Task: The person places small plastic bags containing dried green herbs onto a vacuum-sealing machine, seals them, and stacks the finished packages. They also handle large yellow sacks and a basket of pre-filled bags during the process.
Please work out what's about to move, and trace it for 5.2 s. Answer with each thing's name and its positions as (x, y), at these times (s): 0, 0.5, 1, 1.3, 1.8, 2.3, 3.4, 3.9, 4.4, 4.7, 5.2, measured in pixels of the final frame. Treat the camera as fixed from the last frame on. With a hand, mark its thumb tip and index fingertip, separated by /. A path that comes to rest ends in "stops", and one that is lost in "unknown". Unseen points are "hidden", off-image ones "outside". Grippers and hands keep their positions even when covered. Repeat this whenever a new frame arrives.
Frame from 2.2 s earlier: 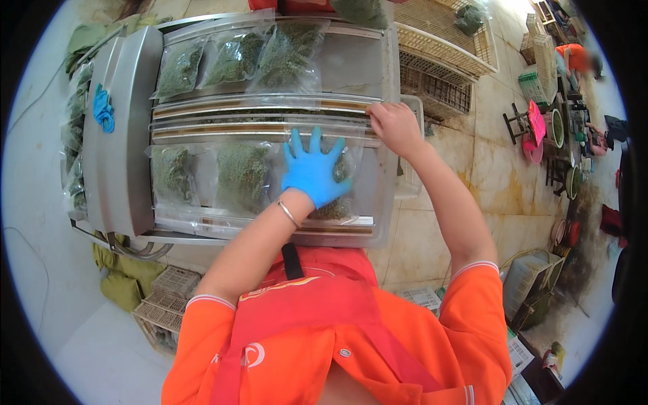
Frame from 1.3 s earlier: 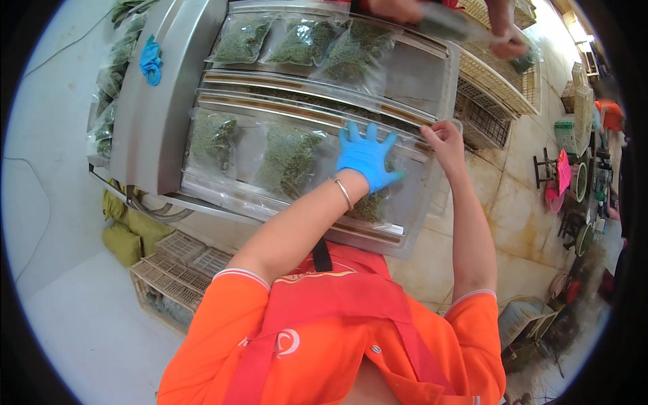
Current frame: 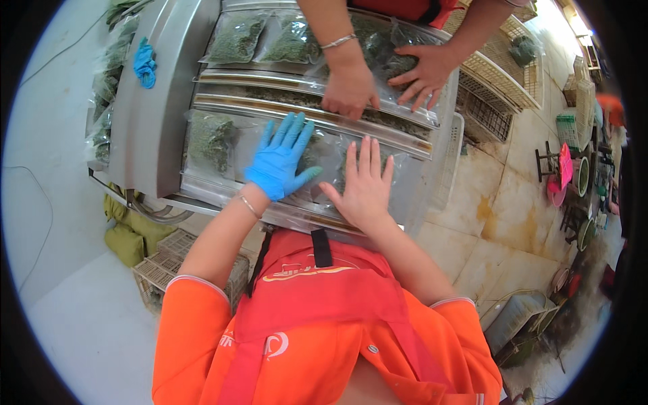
steel vacuum sealer lid: (137, 93) (137, 93) (137, 93) (137, 93) (137, 93) (137, 93) (131, 100) (140, 92) (155, 115) (294, 107) (301, 111)
left hand: (316, 165)/(310, 121) (328, 171)/(318, 121) (242, 135)/(227, 98) (247, 136)/(230, 99) (130, 144)/(108, 118) (113, 202)/(107, 184) (115, 184)/(114, 183) (115, 180)/(113, 177) (128, 232)/(121, 225) (227, 242)/(227, 231) (252, 249)/(252, 244)
right hand: (326, 183)/(356, 145) (333, 190)/(360, 150) (272, 179)/(280, 128) (274, 175)/(281, 130) (203, 149)/(209, 108) (206, 144)/(208, 109) (358, 154)/(402, 145) (235, 191)/(251, 166) (149, 268)/(162, 254) (283, 259)/(303, 263) (314, 260)/(321, 269)

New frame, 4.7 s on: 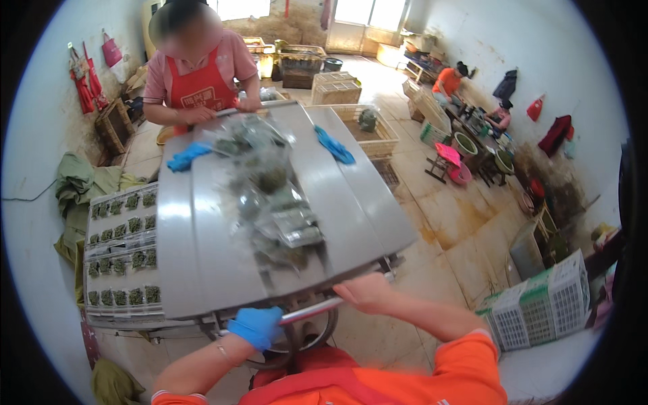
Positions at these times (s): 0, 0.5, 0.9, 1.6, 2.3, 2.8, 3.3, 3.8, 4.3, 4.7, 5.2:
steel vacuum sealer lid: (275, 208) (275, 222) (245, 205) stops
yellow woven sack: hidden hidden (73, 273) (73, 273) (73, 273) (73, 273) (73, 273) (73, 273) (73, 273) (73, 273) (91, 280)
bunch of small sealed herb packets: (122, 298) (122, 298) (122, 298) (117, 296) (83, 297) (67, 269) hidden hidden hidden hidden hidden
bunch of small sealed herb packets: (105, 266) (105, 266) (105, 266) (105, 266) (105, 266) (103, 269) (93, 279) (79, 275) (67, 266) hidden hidden
bunch of small sealed herb packets: (145, 260) (145, 260) (145, 260) (145, 260) (145, 260) (145, 260) (145, 259) (111, 294) (74, 281) hidden hidden
left hand: (279, 327)/(273, 321) (301, 336)/(297, 335) (214, 323)/(211, 320) (133, 311)/(129, 304) (77, 298)/(75, 293) (97, 289)/(93, 271) (113, 297)/(112, 276) (105, 313)/(106, 300) (79, 289)/(75, 269) (82, 296)/(77, 285) (96, 311)/(101, 310)
right hand: (334, 292)/(348, 296) (353, 309)/(363, 311) (248, 324)/(240, 320) (186, 295)/(168, 285) (100, 315)/(93, 296) (111, 284)/(110, 264) (135, 275)/(134, 253) (108, 308)/(105, 286) (82, 297)/(78, 282) (100, 334)/(96, 321) (83, 341)/(79, 335)

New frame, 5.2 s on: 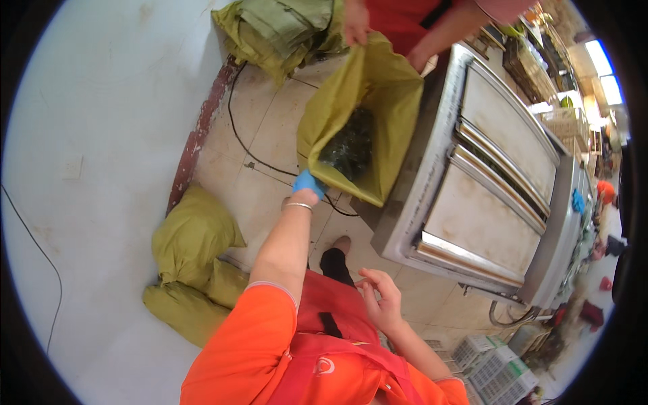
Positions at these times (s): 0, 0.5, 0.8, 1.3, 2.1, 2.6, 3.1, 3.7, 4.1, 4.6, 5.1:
yellow woven sack: (356, 127) (335, 126) (343, 132) (349, 130) (295, 129) (257, 175) (201, 264) (199, 277) (199, 281) (186, 278) (188, 254)
left hand: (311, 163)/(318, 162) (372, 176)/(375, 170) (360, 200)/(360, 190) (347, 190)/(344, 187) (259, 184)/(260, 184) (269, 252)/(272, 242) (216, 317)/(214, 307) (218, 319)/(212, 313) (226, 351)/(225, 337) (207, 319)/(190, 312) (204, 263)/(202, 255)
right hand: (368, 283)/(363, 271) (356, 212)/(370, 206) (379, 206)/(396, 211) (427, 160)/(435, 156) (343, 85)/(352, 82) (325, 77)/(320, 85) (264, 164)/(262, 169) (234, 185)/(244, 177) (234, 130)/(238, 123) (216, 251)/(202, 249) (218, 266)/(196, 266)

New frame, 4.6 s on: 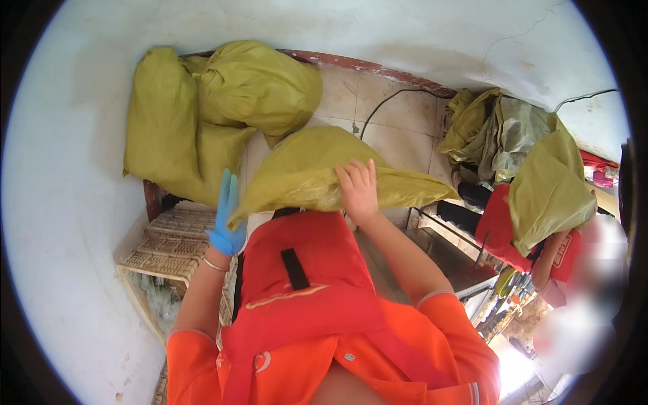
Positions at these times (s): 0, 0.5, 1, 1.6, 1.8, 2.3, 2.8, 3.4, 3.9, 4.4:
yellow woven sack: (319, 174) (335, 164) (321, 158) (316, 167) (315, 165) (309, 158) (308, 157) (315, 167) (315, 151) (317, 160)
left hand: (250, 205)/(240, 175) (314, 168)/(314, 157) (350, 187)/(335, 158) (339, 185)/(334, 178) (326, 189)/(333, 184) (319, 173)/(324, 161) (312, 175)/(314, 170) (319, 232)/(309, 240) (350, 178)/(345, 148) (335, 183)/(336, 168)
right hand: (343, 185)/(338, 167) (339, 200)/(334, 179) (344, 204)/(333, 199) (343, 173)/(342, 172) (335, 203)/(335, 200) (328, 158)/(316, 168) (325, 156)/(320, 158) (327, 152)/(329, 153) (349, 167)/(347, 163) (344, 163)/(344, 164)

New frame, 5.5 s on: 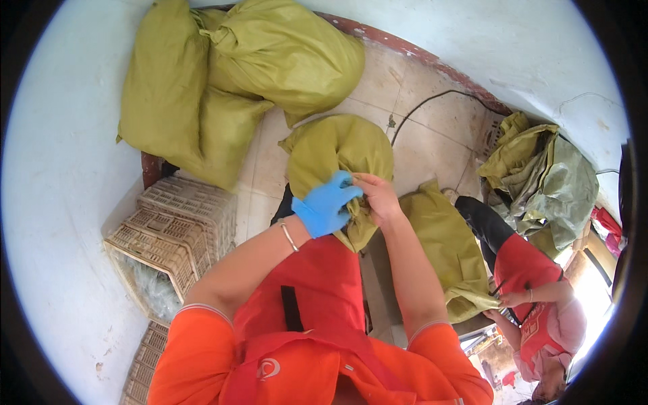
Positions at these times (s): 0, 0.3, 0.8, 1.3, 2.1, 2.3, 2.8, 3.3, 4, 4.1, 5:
yellow woven sack: (339, 167) (342, 168) (343, 175) (352, 173) (223, 65) (210, 66) (204, 83) stops
bunch of small clear herb bags: hidden hidden hidden hidden hidden hidden hidden (142, 291) (143, 293) (143, 291) (133, 312)
bunch of small clear herb bags: hidden hidden hidden hidden hidden hidden hidden (131, 263) (130, 267) (129, 267) (126, 291)
left hand: (345, 207)/(357, 197) (354, 197)/(349, 182) (297, 228)/(276, 193) (313, 189)/(312, 185) (183, 37)/(156, 29) (222, 127)/(199, 96) (200, 128)/(178, 108) (181, 283)/(171, 291) (156, 264)/(144, 284) (156, 264)/(145, 282) (144, 297)/(139, 293)
right hand: (354, 177)/(347, 176) (355, 167)/(352, 169) (413, 206)/(416, 189) (385, 200)/(381, 197) (270, 35)/(293, 30) (233, 109)/(245, 63) (255, 98)/(252, 65) (172, 251)/(163, 252) (138, 249)/(123, 251) (139, 251)/(119, 250) (138, 284)/(136, 285)

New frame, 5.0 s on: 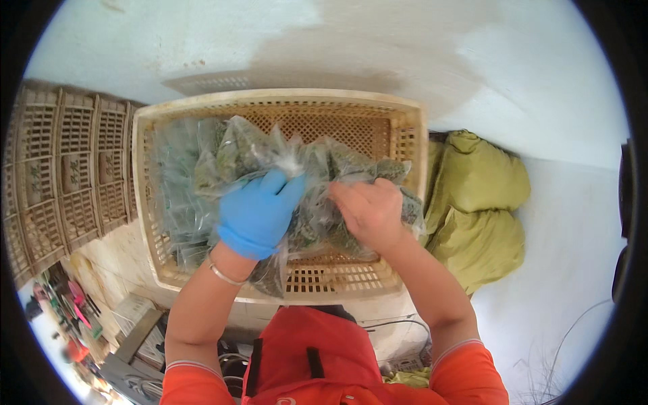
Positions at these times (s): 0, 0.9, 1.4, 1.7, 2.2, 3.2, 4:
bunch of small clear herb bags: (253, 182) hidden outside outside outside stops
bunch of small clear herb bags: (364, 192) hidden outside outside outside outside outside
single small clear herb bag: (269, 273) outside outside outside outside outside outside

